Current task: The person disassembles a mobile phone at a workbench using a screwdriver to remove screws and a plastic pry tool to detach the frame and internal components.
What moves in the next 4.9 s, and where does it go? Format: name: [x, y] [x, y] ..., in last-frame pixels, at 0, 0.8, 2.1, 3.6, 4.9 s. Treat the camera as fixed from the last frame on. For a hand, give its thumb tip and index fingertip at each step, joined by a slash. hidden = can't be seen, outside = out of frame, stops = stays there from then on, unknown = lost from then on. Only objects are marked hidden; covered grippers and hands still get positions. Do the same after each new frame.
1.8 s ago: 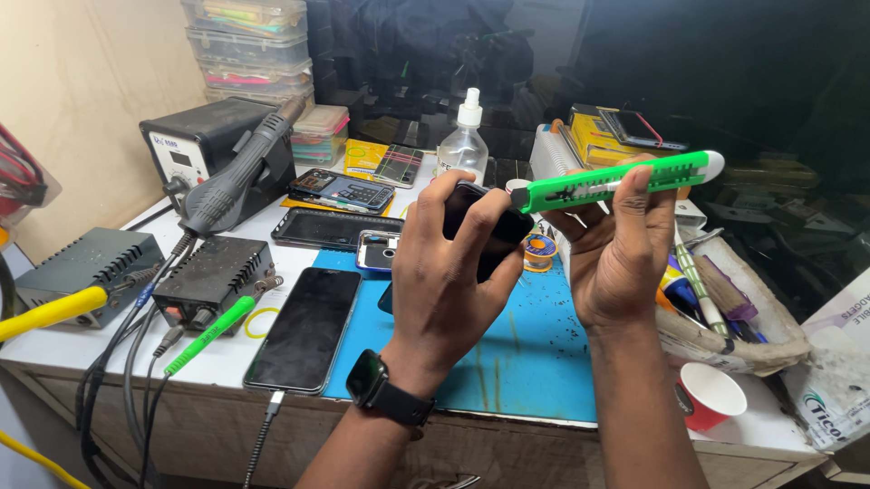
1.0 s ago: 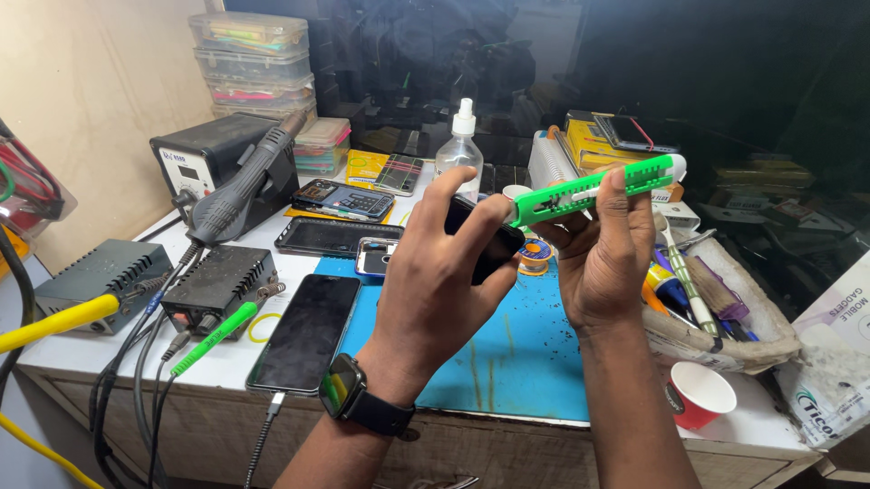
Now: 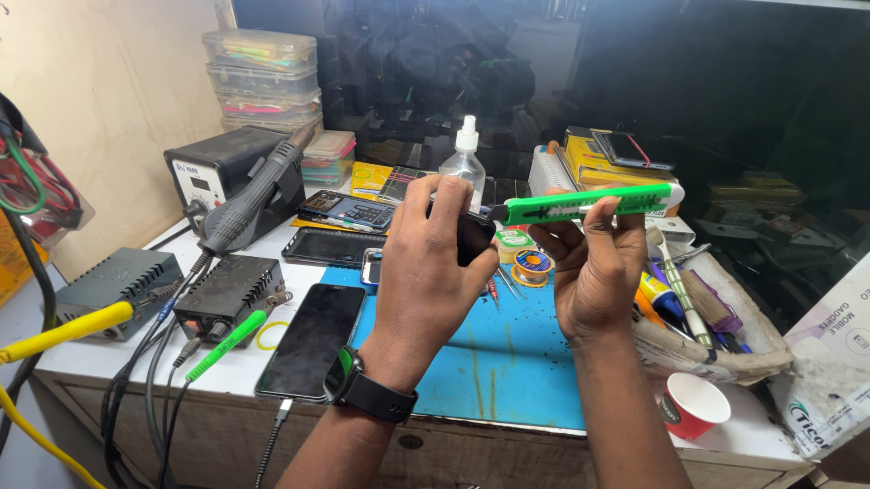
green utility knife: [590, 204] [584, 206] [565, 211] [530, 267] [526, 255]
phone body with silver and black frame: [469, 239] [457, 238] [428, 259] [425, 268] [423, 266]
phone display panel with flex cable: [466, 239] [455, 238] [424, 257] [420, 264] [418, 263]
left hand: [497, 247]/[468, 193] [480, 241]/[450, 187] [462, 244]/[423, 202] [455, 241]/[410, 203] [454, 242]/[409, 207]
right hand: [609, 200]/[599, 182] [588, 206]/[592, 185] [578, 201]/[562, 197] [505, 278]/[494, 272] [532, 246]/[521, 240]

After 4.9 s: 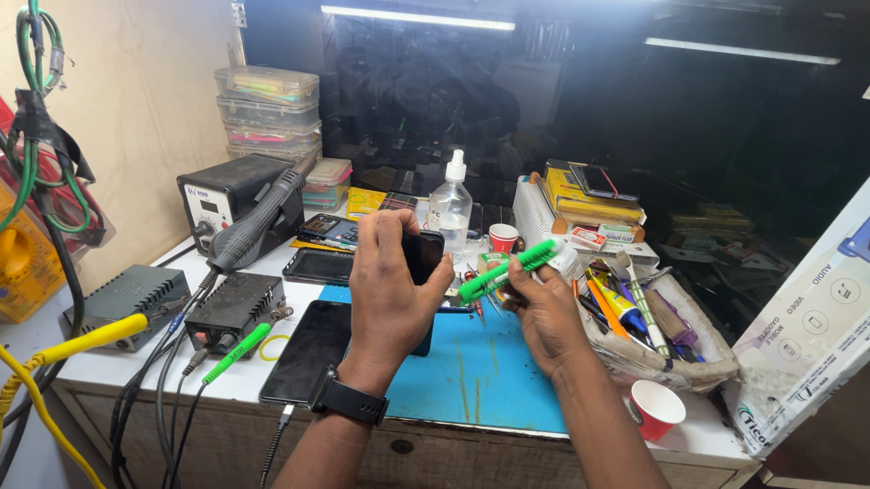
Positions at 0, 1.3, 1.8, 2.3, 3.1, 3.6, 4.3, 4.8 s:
green utility knife: [511, 270] [511, 280] [494, 293] [510, 296] [511, 290] [535, 274] [534, 281] [533, 285]
phone body with silver and black frame: [423, 277] [419, 293] [420, 300] [429, 291] [452, 283] [483, 281] [488, 294] [485, 292]
phone display panel with flex cable: [419, 274] [412, 290] [410, 300] [403, 308] [412, 295] [423, 285] [438, 292] [436, 289]
left hand: [449, 257]/[412, 228] [446, 233]/[414, 229] [441, 239]/[416, 228] [421, 243]/[416, 228] [403, 230]/[412, 243] [424, 278]/[436, 282] [465, 335]/[415, 270] [443, 317]/[414, 272]
right hand: [516, 262]/[507, 257] [515, 275]/[509, 264] [495, 282]/[488, 281] [479, 283]/[472, 281] [474, 282]/[479, 283] [503, 264]/[500, 266] [502, 271]/[501, 277] [497, 273]/[499, 274]

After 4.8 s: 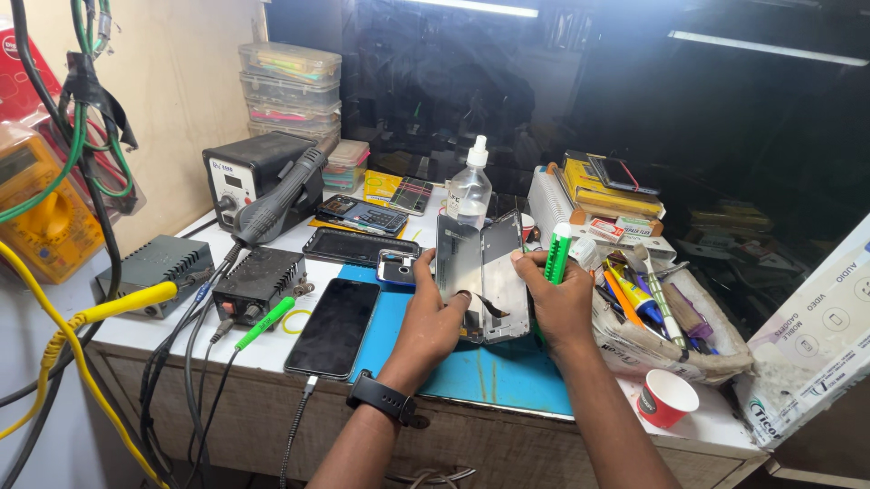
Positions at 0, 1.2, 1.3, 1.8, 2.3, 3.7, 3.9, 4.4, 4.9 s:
green utility knife: [553, 272] [551, 273] [549, 273] [550, 272] [536, 283] [562, 274] stops
phone body with silver and black frame: [504, 277] [505, 279] [505, 279] [502, 278] [485, 275] [513, 265] stops
phone display panel with flex cable: [457, 272] [462, 271] [463, 271] [450, 283] [439, 267] [421, 274] [412, 225] [368, 218] [362, 223]
left hand: [463, 298]/[435, 253] [494, 323]/[491, 310] [496, 329]/[493, 312] [456, 290]/[425, 240] [436, 260]/[451, 283] [429, 274]/[404, 261] [423, 221]/[387, 209] [381, 210]/[378, 213] [379, 222]/[338, 222]
right hand: [518, 259]/[519, 260] [517, 259]/[520, 264] [517, 260]/[519, 264] [516, 259]/[519, 263] [509, 262]/[498, 275] [535, 255]/[523, 257] stops

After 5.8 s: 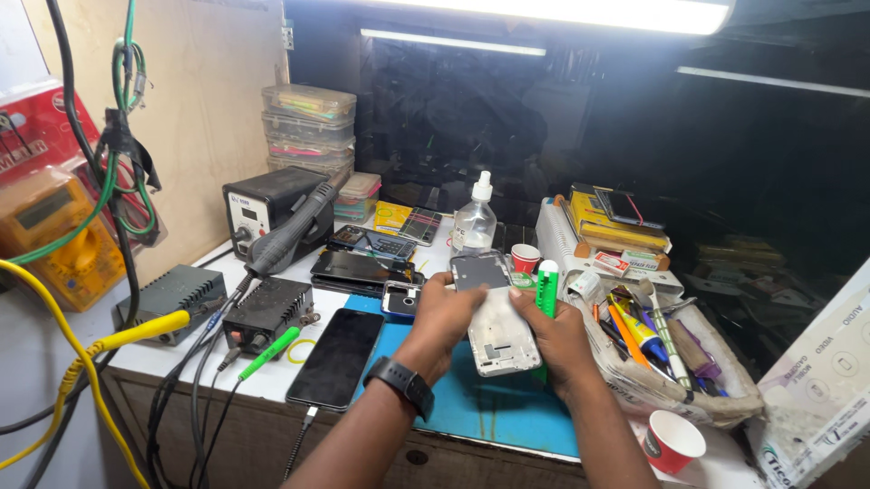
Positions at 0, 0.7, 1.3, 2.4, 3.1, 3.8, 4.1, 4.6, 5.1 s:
green utility knife: [545, 310] [530, 305] [547, 300] [471, 304] [478, 303] [481, 309] [467, 306] [453, 301] [421, 296]
phone body with silver and black frame: [495, 314] [466, 346] [472, 359] stops
left hand: [483, 284]/[462, 276] [444, 324]/[430, 308] [455, 334]/[433, 313] [469, 337]/[454, 340] [471, 346]/[464, 339] [472, 354]/[464, 354] [464, 341]/[453, 341] [454, 333]/[443, 338] [427, 312]/[423, 326]
right hand: [519, 292]/[507, 302] [518, 296]/[519, 280] [562, 278]/[540, 283] [497, 302]/[511, 286] [483, 323]/[487, 310] [484, 323]/[486, 322] [495, 313]/[500, 310] [540, 301]/[536, 322] [539, 296]/[540, 309]

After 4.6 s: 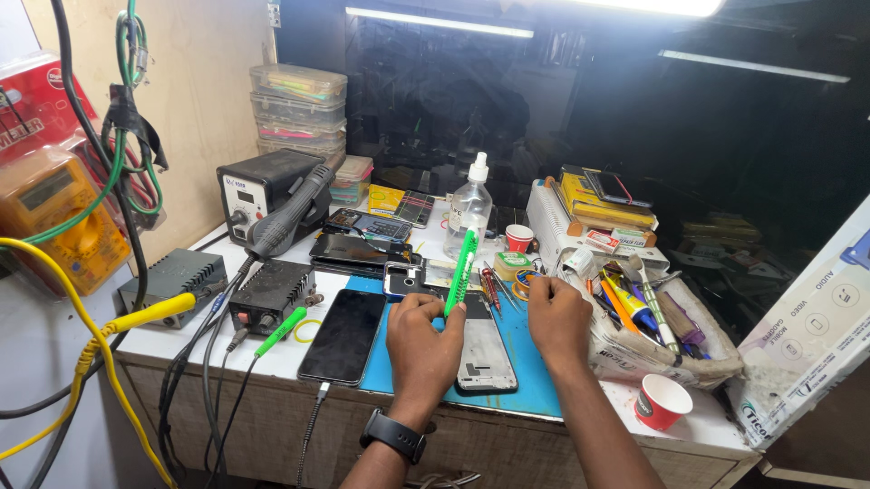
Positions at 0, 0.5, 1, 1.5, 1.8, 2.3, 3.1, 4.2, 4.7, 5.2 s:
green utility knife: [459, 278] [428, 273] [430, 268] [422, 251] [399, 228] [389, 237] [405, 231] stops
phone body with silver and black frame: [481, 344] [481, 344] [481, 344] [481, 344] [481, 344] [481, 344] [481, 344] [462, 347] [467, 360] [469, 359]
copper precision screwdriver: hidden hidden hidden hidden hidden hidden hidden hidden [588, 292] [605, 274]
left hand: [462, 308]/[450, 314] [435, 288]/[430, 303] [420, 279]/[426, 301] [413, 260]/[424, 279] [397, 227]/[406, 242] [395, 242]/[401, 250] [422, 269]/[426, 287] [465, 316]/[407, 288] [465, 332]/[421, 300] [476, 341]/[446, 314]
right hand: [542, 278]/[538, 299] [541, 274]/[541, 287] [525, 280]/[532, 275] [517, 267]/[527, 259] [506, 280]/[515, 269] [508, 287]/[517, 277] [486, 313]/[517, 276] [470, 386]/[488, 331] [585, 301]/[590, 312] [599, 273]/[606, 280]

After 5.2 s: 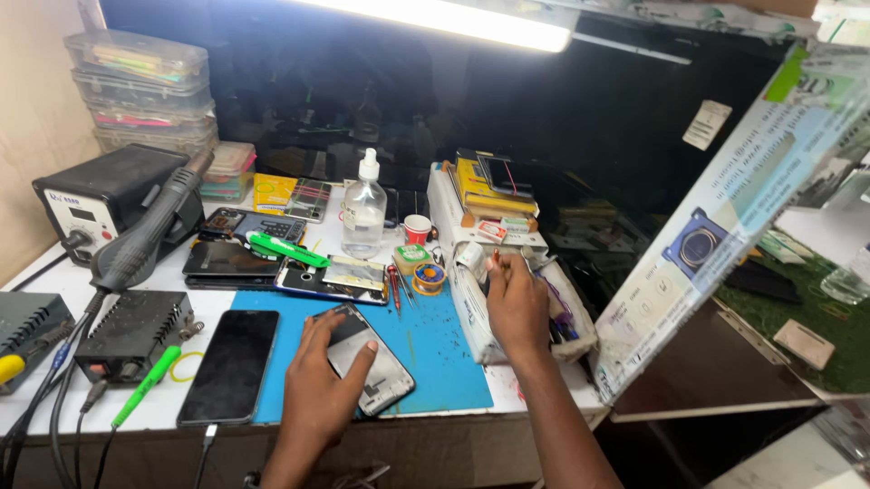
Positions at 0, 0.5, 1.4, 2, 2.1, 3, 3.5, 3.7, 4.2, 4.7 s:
phone body with silver and black frame: [368, 359] [364, 345] [356, 338] [356, 341] [354, 344] [346, 341] stops
copper precision screwdriver: [496, 261] [562, 259] [427, 357] [428, 362] [427, 363] [463, 391] [460, 392] [457, 399] [452, 393] [443, 386]
left hand: [371, 344]/[340, 317] [361, 339]/[350, 317] [345, 397]/[328, 317] [344, 315]/[273, 290] [339, 320]/[275, 289] [326, 320]/[287, 293] stops
right hand: [490, 262]/[498, 266] [562, 254]/[561, 257] [376, 381]/[418, 353] [373, 398]/[416, 361] [376, 401]/[417, 363] [435, 379]/[435, 381] [433, 374]/[439, 385] [432, 379]/[436, 389] [423, 372]/[430, 386] [422, 372]/[427, 378]

